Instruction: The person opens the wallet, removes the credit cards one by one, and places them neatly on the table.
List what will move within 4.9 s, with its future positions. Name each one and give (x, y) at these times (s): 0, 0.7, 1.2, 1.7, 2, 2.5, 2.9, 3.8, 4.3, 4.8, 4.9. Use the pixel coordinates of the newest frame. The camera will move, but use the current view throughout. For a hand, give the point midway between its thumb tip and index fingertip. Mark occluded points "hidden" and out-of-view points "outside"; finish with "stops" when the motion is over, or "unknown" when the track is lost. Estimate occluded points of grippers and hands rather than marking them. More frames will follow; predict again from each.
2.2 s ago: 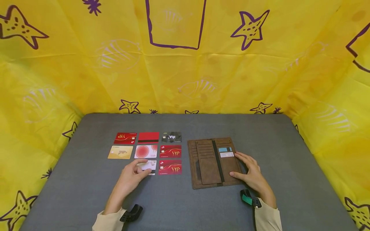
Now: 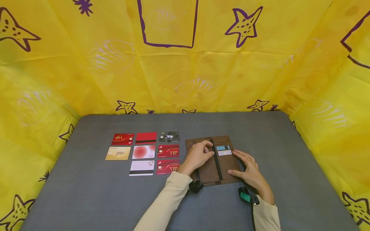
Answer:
left hand: (212, 150) (221, 149) (218, 148) (218, 148) (218, 149) (217, 148) (217, 148) (218, 149) (217, 146) (216, 144) (216, 142)

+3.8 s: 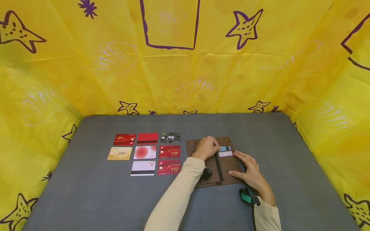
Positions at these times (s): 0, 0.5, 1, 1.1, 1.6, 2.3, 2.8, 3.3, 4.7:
blue card with black stripe: (224, 148) (224, 147) (223, 146) (223, 146) (224, 146) (223, 146) (222, 145) (222, 144) (217, 138)
left hand: (219, 149) (218, 147) (217, 145) (217, 143) (219, 145) (218, 145) (217, 142) (217, 145) (209, 133)

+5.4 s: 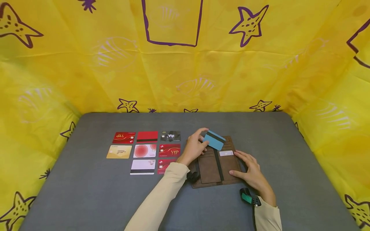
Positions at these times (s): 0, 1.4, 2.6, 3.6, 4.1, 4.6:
blue card with black stripe: (214, 141) (187, 156) (152, 162) (116, 167) stops
left hand: (207, 136) (176, 158) (140, 161) (102, 165) (100, 167) (103, 169)

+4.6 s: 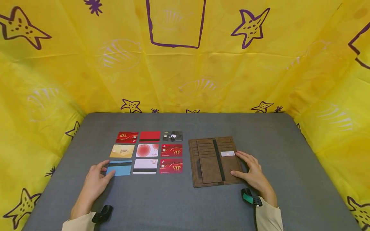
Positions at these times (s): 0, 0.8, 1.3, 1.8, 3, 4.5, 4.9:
left hand: (106, 168) (105, 167) (107, 167) (109, 164) (182, 156) (222, 156) (223, 156)

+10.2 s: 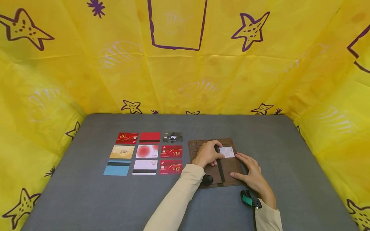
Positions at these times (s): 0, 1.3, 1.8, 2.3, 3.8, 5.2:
white card with gold VIP lettering: (227, 152) (223, 145) (216, 148) (206, 154) (180, 184) (169, 184)
left hand: (223, 153) (215, 140) (209, 144) (198, 151) (171, 185) (162, 187)

